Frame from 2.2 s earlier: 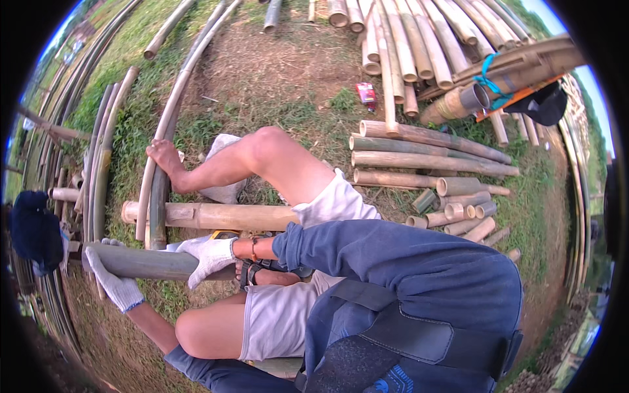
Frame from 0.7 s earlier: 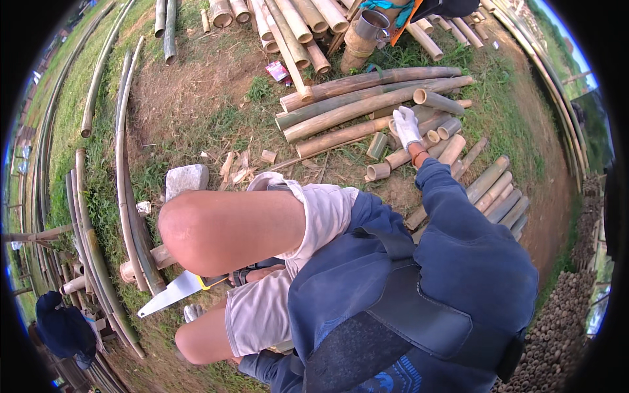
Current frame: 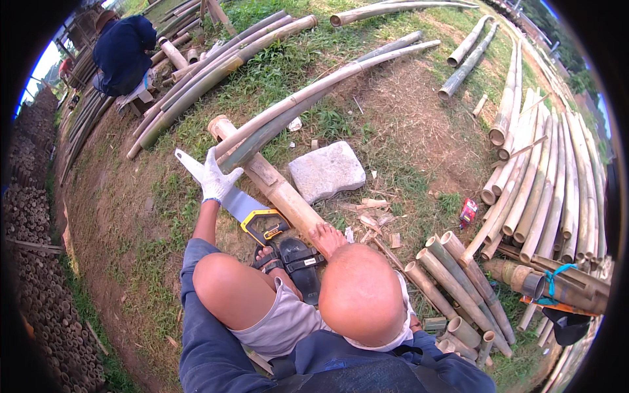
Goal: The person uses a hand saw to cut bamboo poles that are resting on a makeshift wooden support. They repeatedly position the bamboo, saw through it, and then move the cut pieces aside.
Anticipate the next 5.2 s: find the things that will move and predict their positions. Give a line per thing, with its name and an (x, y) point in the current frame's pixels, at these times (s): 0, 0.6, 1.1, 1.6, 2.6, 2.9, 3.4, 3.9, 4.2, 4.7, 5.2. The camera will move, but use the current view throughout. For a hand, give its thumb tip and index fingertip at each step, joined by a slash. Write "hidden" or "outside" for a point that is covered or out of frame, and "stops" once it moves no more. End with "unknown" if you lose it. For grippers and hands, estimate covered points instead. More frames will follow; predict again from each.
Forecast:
medium grey-green bamboo pole: (313, 99) (326, 89) (314, 145) (260, 232) (222, 304) (236, 368) (272, 384) (267, 383) (251, 378) (258, 386) (225, 352)
left hand: (236, 168)/(208, 149) (246, 176)/(230, 154) (239, 271)/(222, 252) (236, 298)/(205, 275) (247, 328)/(217, 317) (266, 388)/(240, 387) outside (281, 384)/outside (278, 388)/outside outside (236, 353)/(214, 356)
right hand: (380, 294)/(380, 288) (349, 240)/(348, 230) (329, 166)/(313, 169) (268, 206)/(262, 211) (287, 259)/(283, 263) (323, 246)/(323, 248) (339, 249)/(341, 250) (348, 260)/(350, 262) (342, 282)/(352, 284) (341, 286)/(360, 288) (304, 225)/(296, 214)

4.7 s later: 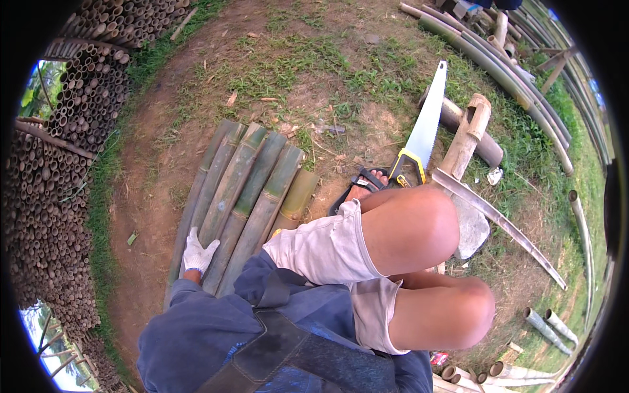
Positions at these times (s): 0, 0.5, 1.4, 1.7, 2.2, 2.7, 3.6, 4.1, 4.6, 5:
medium grey-green bamboo pole: (220, 206) (270, 170) stops
thin split bamboo strip: (503, 222) (503, 222) (528, 247) (527, 246) (540, 256) (559, 197) (386, 73) (283, 65) stops
left hand: (218, 242)/(193, 228) (256, 174)/(243, 151) (428, 170)/(443, 165) (462, 200)/(476, 188) (475, 212)/(477, 195) (461, 156)/(463, 141) (345, 22)/(351, 36) (390, 34)/(365, 24) (520, 305)/(530, 292) (519, 317)/(526, 300)
right hand: (411, 285)/(401, 299) (422, 215)/(426, 203) (464, 332)/(464, 343) (458, 333)/(461, 345) stops

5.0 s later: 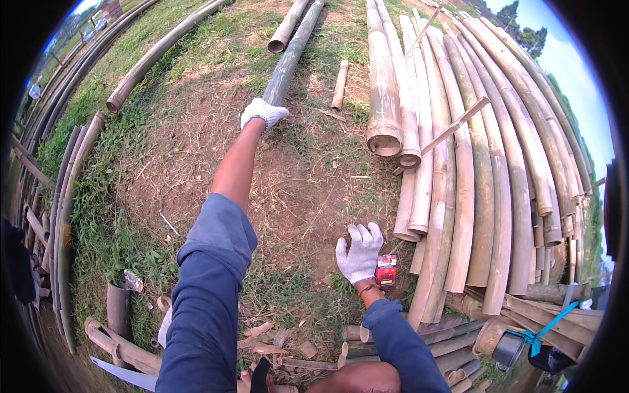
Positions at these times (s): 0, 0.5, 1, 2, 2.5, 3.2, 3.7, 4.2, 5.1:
long green bamboo pole: (293, 51) (224, 111) outside outside outside outside outside outside (117, 378)
hand saw with yellow and black handle: (133, 377) (133, 377) (133, 377) (133, 377) (133, 377) (133, 377) (160, 383) (163, 386) outside
left hand: (288, 114)/(264, 109) (234, 221)/(221, 215) outside outside outside outside outside outside outside
right hand: (341, 240)/(351, 225) (344, 234)/(353, 221) (344, 210)/(362, 196) (115, 302)/(136, 269) (151, 314)/(140, 281) outside/(200, 386) outside/(196, 388) outside/(210, 391) outside

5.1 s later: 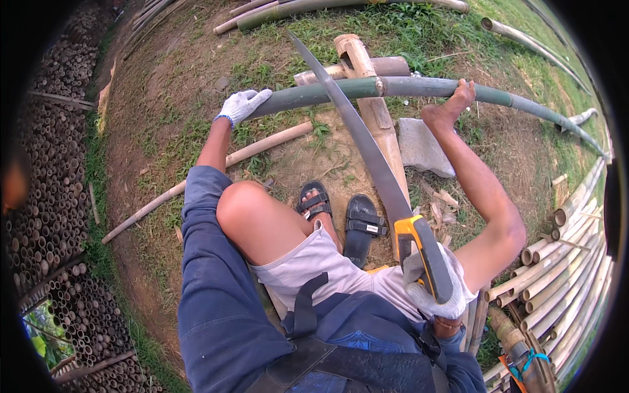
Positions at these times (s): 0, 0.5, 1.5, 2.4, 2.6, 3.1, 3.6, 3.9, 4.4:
long green bamboo pole: (413, 86) (435, 87) (425, 90) (427, 92) (428, 94) (432, 92) (443, 92) stops
hand saw with yellow and black handle: (381, 177) (335, 132) (350, 145) (353, 181) (359, 178) (362, 178) (344, 95) (364, 180) (362, 188)
left hand: (270, 93)/(260, 99) (260, 94)/(250, 103) (267, 99)/(255, 106) (301, 121)/(289, 100) (302, 124)/(289, 105) stops
right hand: (398, 285)/(407, 253) (323, 195)/(335, 175) (344, 196)/(365, 166) (352, 243)/(367, 216) (359, 246)/(379, 222) (356, 248)/(377, 220) (344, 147)/(359, 121) (361, 254)/(380, 230) (357, 255)/(375, 229)

